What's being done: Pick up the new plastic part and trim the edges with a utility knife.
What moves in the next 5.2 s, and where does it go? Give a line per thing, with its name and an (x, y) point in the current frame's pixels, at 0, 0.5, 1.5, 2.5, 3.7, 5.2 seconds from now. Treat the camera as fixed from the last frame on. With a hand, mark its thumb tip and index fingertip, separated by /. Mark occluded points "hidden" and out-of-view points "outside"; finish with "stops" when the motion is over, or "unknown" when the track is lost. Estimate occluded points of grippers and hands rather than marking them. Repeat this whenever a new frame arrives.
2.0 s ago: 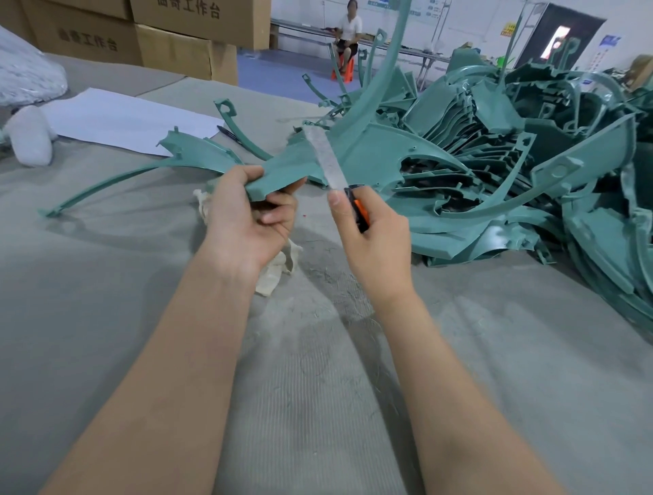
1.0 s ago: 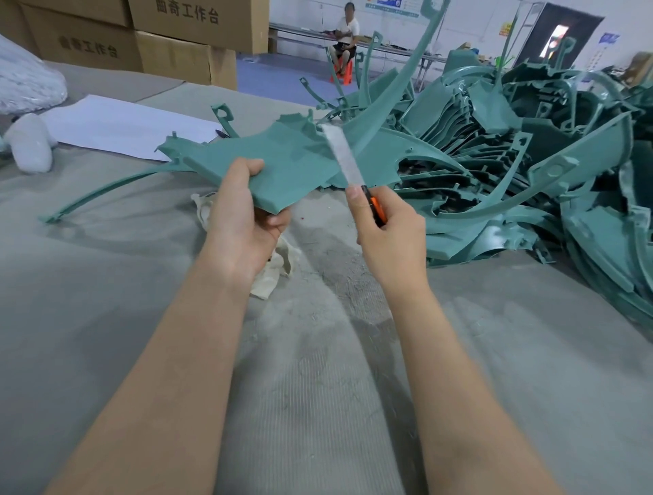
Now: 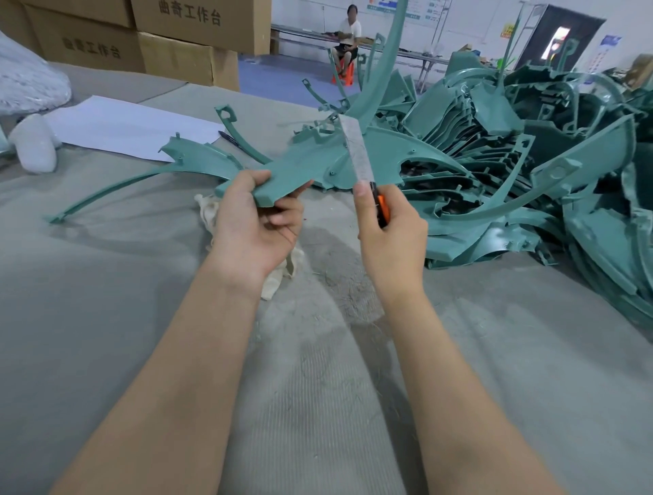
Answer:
teal plastic panel with curved arm: (311, 158) (297, 160) (300, 156) (299, 158) (332, 167) (315, 157)
orange and black utility knife: (381, 206) (353, 211) (333, 218) (316, 237) (425, 200) (320, 238)
left hand: (279, 175)/(293, 172) (273, 178)/(286, 175) (279, 179)/(292, 172) (274, 180)/(290, 169) (309, 188)/(323, 181) (275, 192)/(301, 180)
right hand: (360, 182)/(366, 218) (330, 191)/(348, 226) (304, 201)/(318, 223) (283, 222)/(294, 234) (438, 152)/(417, 205) (284, 225)/(295, 224)

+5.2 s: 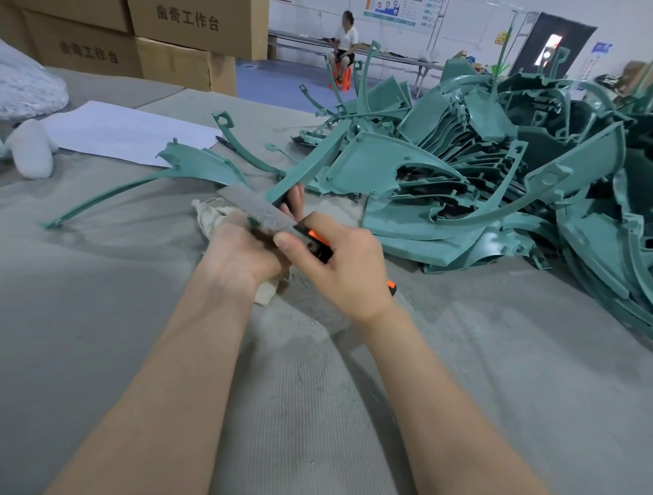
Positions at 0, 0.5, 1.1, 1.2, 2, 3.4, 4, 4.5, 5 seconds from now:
teal plastic panel with curved arm: (311, 163) (332, 178) (326, 179) (325, 179) (326, 175) (272, 158) (356, 172) (306, 174) (306, 184)
orange and black utility knife: (316, 243) (399, 205) (387, 209) (386, 209) (398, 207) (372, 206) (372, 280) (386, 286) (405, 217)
left hand: (272, 198)/(297, 185) (309, 205)/(330, 196) (305, 207)/(324, 195) (304, 207)/(325, 195) (295, 205)/(315, 193) (264, 184)/(271, 171) (332, 199)/(352, 201) (280, 180)/(292, 168) (288, 187)/(291, 184)
right hand: (280, 231)/(292, 230) (384, 178)/(385, 219) (366, 182)/(371, 215) (365, 182)/(370, 214) (380, 181)/(382, 221) (347, 180)/(346, 217) (338, 258)/(335, 257) (352, 283)/(358, 284) (385, 211)/(394, 213)

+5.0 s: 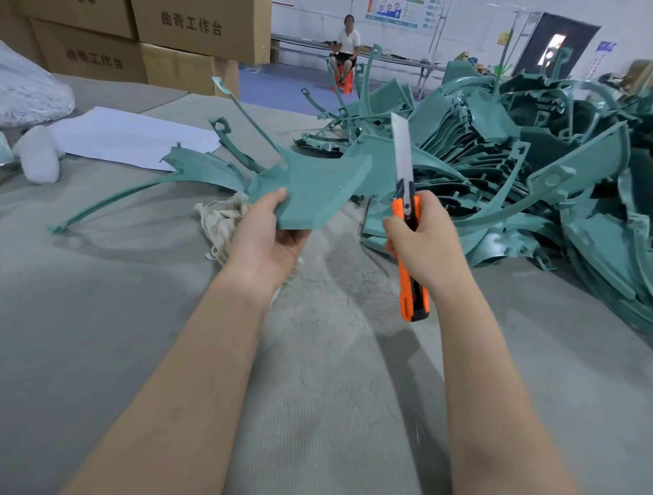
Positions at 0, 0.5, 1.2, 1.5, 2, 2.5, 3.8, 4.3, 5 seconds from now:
teal plastic panel with curved arm: (309, 187) (311, 190) (308, 184) (321, 177) (351, 197) (352, 214) (329, 186) stops
orange and black utility knife: (408, 219) (373, 220) (387, 220) (421, 226) (433, 220) (433, 228) (403, 218) (397, 223) (398, 217)
left hand: (291, 191)/(294, 187) (294, 197)/(301, 190) (289, 186)/(298, 180) (295, 176)/(305, 164) (289, 152)/(343, 207) (319, 213)/(329, 201) (302, 212)/(311, 207) (300, 214)/(310, 208) (308, 214)/(323, 203)
right hand: (388, 213)/(396, 216) (353, 195)/(362, 236) (347, 186)/(371, 209) (400, 193)/(405, 213) (394, 207)/(389, 197) (400, 200)/(394, 211) (380, 190)/(396, 235) (365, 202)/(382, 239) (380, 195)/(387, 221)

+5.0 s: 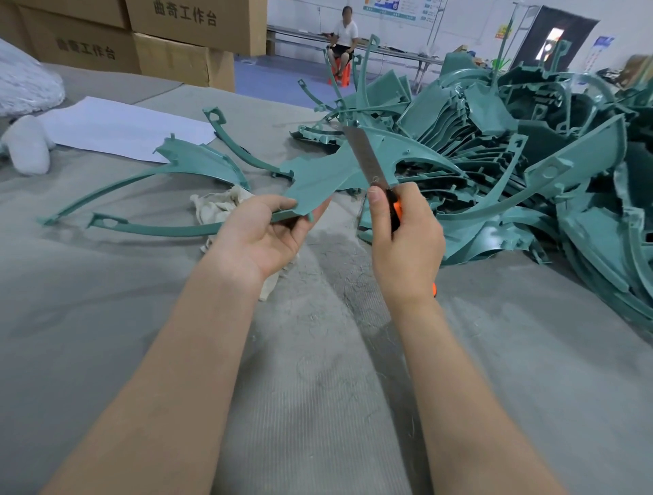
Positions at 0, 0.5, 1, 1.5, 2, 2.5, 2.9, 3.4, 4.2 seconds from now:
teal plastic panel with curved arm: (324, 176) (325, 176) (321, 178) (319, 174) (319, 162) (318, 172) (319, 174) (322, 166) (297, 160)
orange and black utility knife: (395, 209) (393, 210) (383, 212) (362, 223) (330, 246) (390, 208) (383, 212) (357, 225) (348, 210)
left hand: (304, 206)/(319, 195) (307, 208)/(323, 197) (301, 209)/(318, 199) (296, 200)/(308, 191) (295, 199)/(300, 185) (293, 198)/(305, 185) (297, 201)/(310, 190) (289, 194)/(299, 189) (281, 191)/(292, 179)
right hand: (377, 187)/(384, 213) (376, 186)/(377, 212) (364, 191)/(374, 220) (335, 205)/(357, 236) (292, 235)/(314, 265) (367, 185)/(370, 214) (360, 188)/(371, 222) (327, 210)/(346, 239) (342, 194)/(333, 191)

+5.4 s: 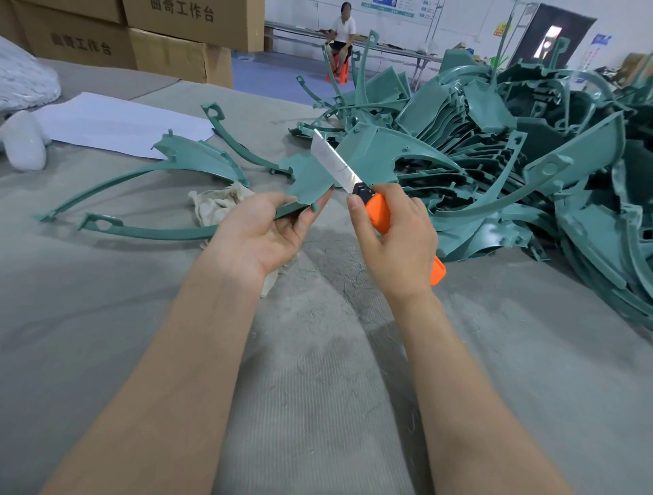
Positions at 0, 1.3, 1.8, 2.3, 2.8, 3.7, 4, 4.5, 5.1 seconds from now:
teal plastic panel with curved arm: (324, 169) (330, 190) (313, 170) (364, 172) (375, 168) (380, 151) (364, 147) (420, 153) (397, 156)
orange and black utility knife: (377, 209) (433, 203) (421, 213) (433, 221) (441, 220) (462, 198) (447, 191) (484, 215) (463, 216)
left hand: (306, 201)/(325, 188) (297, 208)/(304, 196) (290, 190)/(291, 169) (281, 152)/(296, 163) (292, 164)/(297, 184) (330, 205)/(334, 208) (326, 175)/(324, 208) (334, 208)/(347, 188) (350, 213)/(325, 164)
right hand: (357, 193)/(370, 201) (409, 192)/(415, 187) (393, 199)/(387, 213) (400, 197)/(416, 214) (409, 193)/(425, 210) (430, 173)/(429, 174) (412, 168)/(414, 169) (457, 188)/(462, 209) (434, 188)/(440, 203)

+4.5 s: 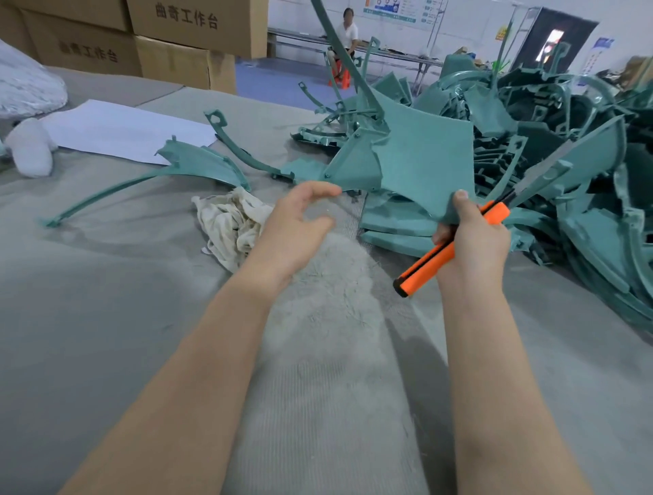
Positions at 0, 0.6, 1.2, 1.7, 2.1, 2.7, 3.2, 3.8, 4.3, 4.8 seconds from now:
teal plastic panel with curved arm: (420, 158) (398, 161) (329, 169) (357, 152) (346, 223) (366, 163) (331, 179) (349, 199) (330, 180) (330, 205)
orange and black utility knife: (485, 219) (463, 221) (404, 229) (403, 236) (434, 225) (432, 221) (429, 228) (468, 205) (435, 192) (457, 204)
left hand: (335, 213)/(348, 193) (350, 218)/(326, 169) (326, 184)/(328, 174) (330, 170)/(361, 167) (327, 208)/(331, 198) (438, 216)/(416, 192) (320, 187)/(326, 181) (304, 204)/(325, 198) (274, 195)/(294, 182) (273, 209)/(279, 212)
right hand: (458, 192)/(462, 213) (434, 193)/(440, 208) (372, 200)/(380, 216) (376, 200)/(373, 204) (416, 187)/(396, 197) (407, 201)/(409, 221) (421, 176)/(410, 196) (462, 169)/(451, 190) (434, 179)/(427, 172) (486, 168)/(445, 224)

